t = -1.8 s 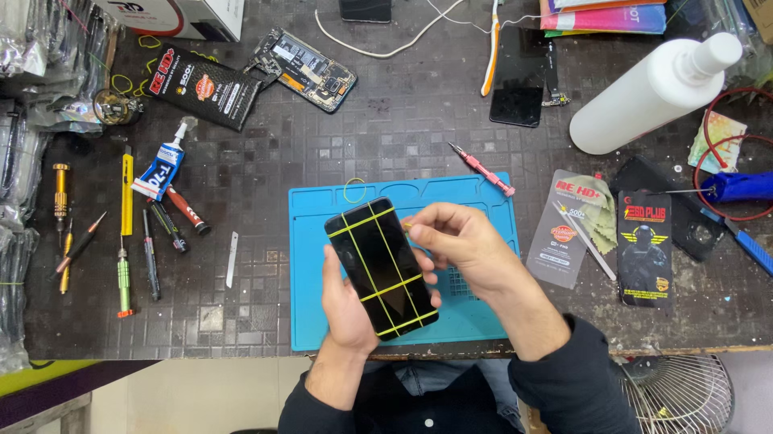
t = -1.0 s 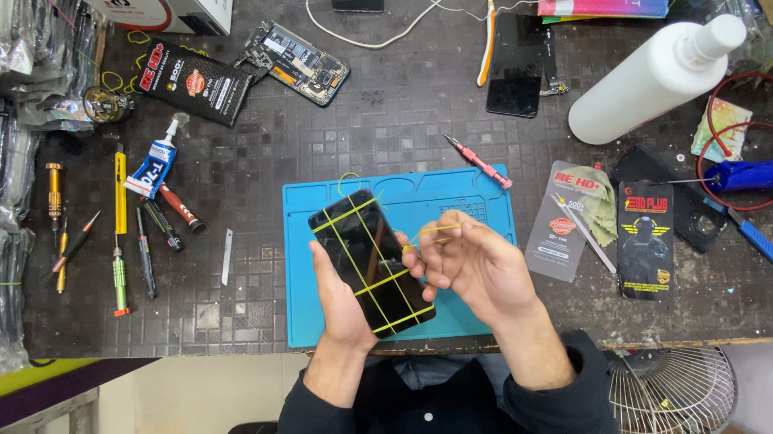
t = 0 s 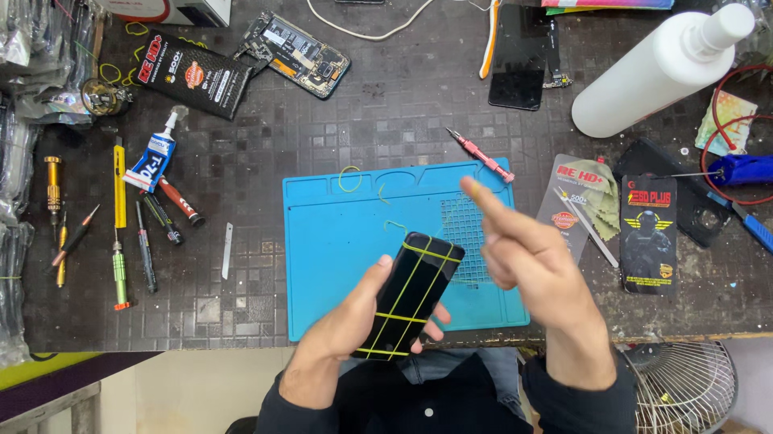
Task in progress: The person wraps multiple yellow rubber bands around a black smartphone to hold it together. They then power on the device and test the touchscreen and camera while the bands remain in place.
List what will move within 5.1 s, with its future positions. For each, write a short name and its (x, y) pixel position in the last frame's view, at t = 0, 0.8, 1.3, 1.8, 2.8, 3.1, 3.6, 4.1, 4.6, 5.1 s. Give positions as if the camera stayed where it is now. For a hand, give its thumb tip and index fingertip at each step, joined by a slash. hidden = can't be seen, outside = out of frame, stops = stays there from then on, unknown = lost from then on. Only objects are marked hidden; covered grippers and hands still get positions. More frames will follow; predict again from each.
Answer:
black smartphone: (407, 298) (442, 341) (439, 320) (440, 340) (452, 351) (444, 338) (435, 306) (426, 322) (425, 327) (427, 329)
yellow rubber band: (446, 245) (476, 270) (416, 342) (448, 295) (450, 299) (445, 316) (426, 313) (428, 309) (429, 312) (430, 315)
left hand: (382, 251)/(443, 274) (428, 375)/(457, 316) (433, 355)/(454, 304) (417, 369)/(430, 309) (422, 389)/(442, 306) (425, 379)/(423, 306) (458, 348)/(436, 308) (390, 300)/(462, 300) (395, 301)/(464, 302) (394, 303)/(463, 314)
right hand: (489, 255)/(459, 205) (528, 269)/(494, 230) (458, 370)/(450, 354) (520, 296)/(488, 275) (521, 296)/(485, 294) (449, 386)/(461, 340) (455, 370)/(452, 348) (474, 320)/(489, 245) (471, 314)/(470, 255) (473, 317)/(478, 267)

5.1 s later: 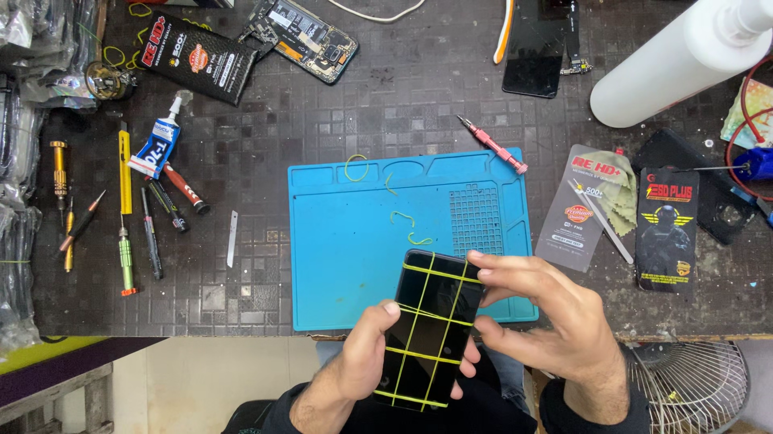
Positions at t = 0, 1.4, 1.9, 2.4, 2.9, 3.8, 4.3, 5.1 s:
black smartphone: (430, 330) (404, 253) (435, 177) (414, 197) (403, 196) (425, 194) (426, 186) (406, 176)
yellow rubber band: (434, 316) (423, 239) (432, 161) (414, 184) (401, 185) (420, 179) (425, 174) (405, 163)
left hand: (397, 303)/(467, 315) (402, 212)/(447, 248) (385, 177)/(400, 127) (384, 181)/(444, 176) (354, 161)/(425, 165) (388, 195)/(442, 162) (393, 207)/(447, 173) (364, 171)/(430, 157)
right hand: (478, 320)/(485, 269) (448, 232)/(436, 196) (446, 227)/(450, 197) (417, 265)/(417, 199) (411, 272)/(443, 213) (449, 237)/(450, 178) (434, 236)/(449, 186) (434, 249)/(445, 176)

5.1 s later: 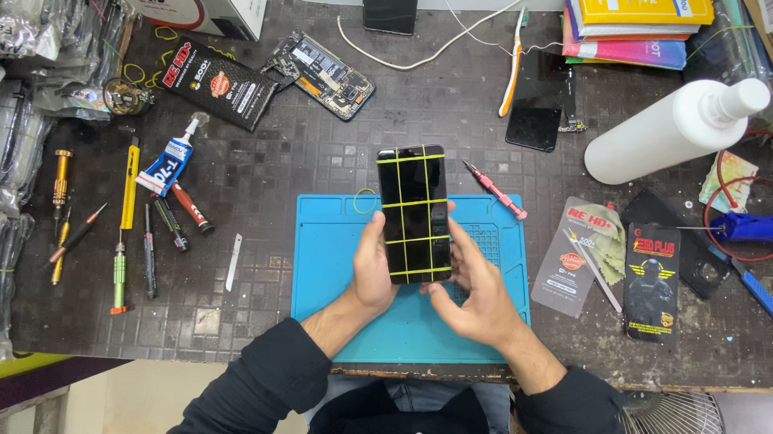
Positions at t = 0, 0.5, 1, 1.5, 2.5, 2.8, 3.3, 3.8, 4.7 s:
black smartphone: (414, 215) (414, 214) (412, 214) (424, 230) (413, 253) (415, 253) (411, 254) (409, 257) (413, 266)
yellow rubber band: (414, 203) (414, 202) (412, 203) (427, 227) hidden hidden hidden hidden hidden
left hand: (376, 207)/(438, 199) (379, 208)/(438, 202) (379, 208)/(438, 205) (398, 221)/(426, 203) (420, 257)/(425, 245) (419, 258)/(423, 225) (425, 272)/(421, 219) (429, 286)/(413, 233) (406, 286)/(426, 228)
right hand: (435, 287)/(450, 218) (434, 283)/(450, 215) (436, 281)/(450, 215) (444, 274)/(456, 244) (427, 310)/(439, 275) (425, 309)/(438, 274) (416, 313)/(429, 275) (415, 317)/(429, 284) (419, 348)/(429, 284)

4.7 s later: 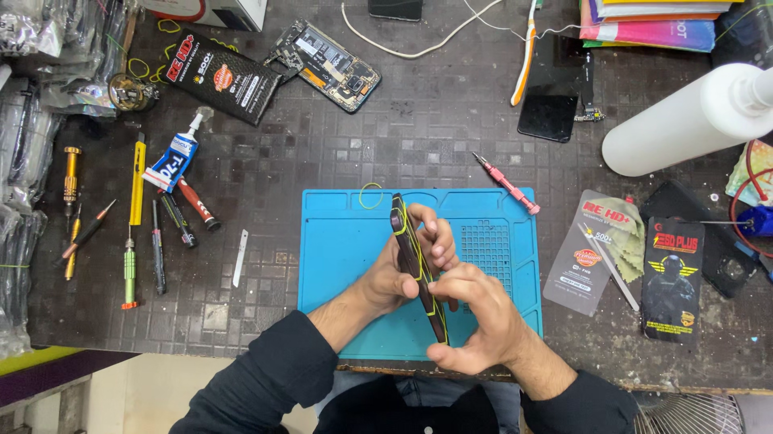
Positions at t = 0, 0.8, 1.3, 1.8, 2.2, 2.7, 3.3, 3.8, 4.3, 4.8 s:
black smartphone: (418, 268) (404, 237) (414, 239) (416, 239) (414, 238) (419, 236) (412, 237) (416, 248) (447, 308) (451, 290)
yellow rubber band: hidden (400, 223) (412, 228) (414, 229) (411, 226) (416, 221) (411, 224) (416, 236) (459, 300) (455, 280)
left hand: (410, 291)/(431, 228) (368, 217)/(430, 179) (424, 237)/(431, 210) (427, 236)/(436, 212) (424, 232)/(432, 204) (418, 229)/(435, 191) (404, 228)/(433, 191) (371, 200)/(451, 212) (451, 250)/(500, 292) (434, 234)/(494, 258)
right hand: (425, 351)/(435, 285) (446, 280)/(454, 257) (445, 290)/(456, 264) (465, 283)/(456, 256) (464, 283)/(456, 251) (463, 282)/(458, 243) (445, 297)/(448, 242) (449, 302)/(452, 253) (501, 261)/(489, 240) (510, 258)/(500, 218)

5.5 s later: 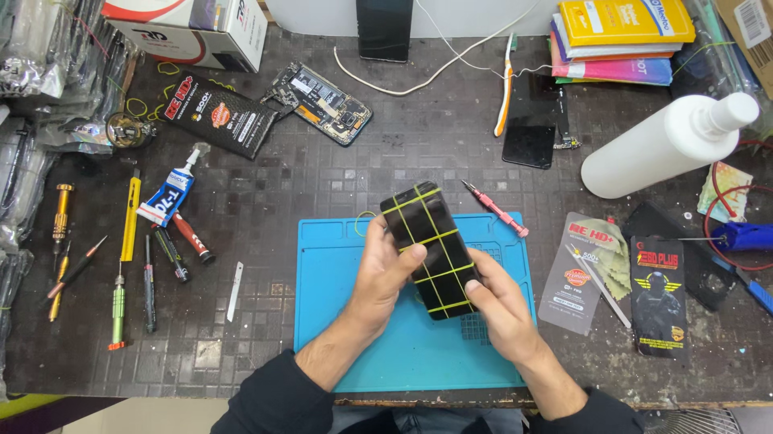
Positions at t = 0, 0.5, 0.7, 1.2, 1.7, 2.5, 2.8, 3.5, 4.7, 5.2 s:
black smartphone: (432, 251) (436, 263) (440, 265) (461, 288) (466, 277) (426, 280) (425, 286) (454, 273) stops
yellow rubber band: (430, 240) (435, 252) (440, 252) (461, 273) (466, 277) (427, 271) (427, 278) (454, 271) (450, 271) (454, 266)
left hand: (418, 250)/(406, 214) (398, 242)/(424, 215) (401, 235)/(433, 224) (443, 303)/(458, 236) (437, 287)/(448, 229) (398, 264)/(447, 232) (394, 266)/(448, 239) (374, 232)/(431, 234) stops
right hand: (466, 284)/(450, 250) (467, 287)/(446, 247) (477, 278)/(444, 245) (504, 276)/(438, 259) (456, 318)/(461, 245) (434, 330)/(453, 258) (469, 290)/(416, 272) (484, 278)/(422, 265) (462, 294)/(425, 271) (484, 284)/(430, 263)

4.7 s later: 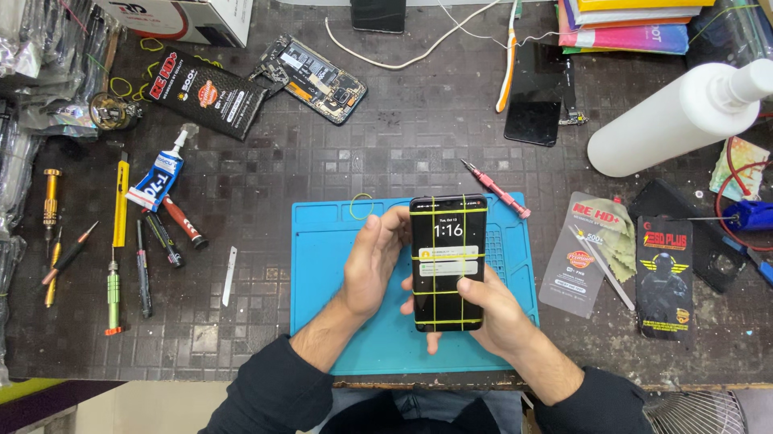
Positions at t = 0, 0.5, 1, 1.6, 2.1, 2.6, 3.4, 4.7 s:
black smartphone: (448, 263) (452, 259) (454, 255) (478, 246) (540, 227) (548, 228) (545, 229) (539, 231)
yellow rubber band: (448, 257) (452, 252) (454, 248) (478, 238) (541, 219) (549, 221) (546, 224) (541, 223)
left hand: (370, 217)/(428, 223) (369, 215)/(427, 222) (366, 213)/(424, 220) (359, 212)/(407, 225) (423, 261)/(408, 220) (411, 261)/(412, 253) (357, 212)/(352, 204) (396, 248)/(373, 211)
right hand: (460, 281)/(423, 257) (483, 270)/(428, 249) (495, 261)/(428, 246) (527, 253)/(449, 235) (594, 248)/(511, 205) (598, 249)/(517, 207) (595, 253)/(516, 208) (593, 252)/(515, 207)

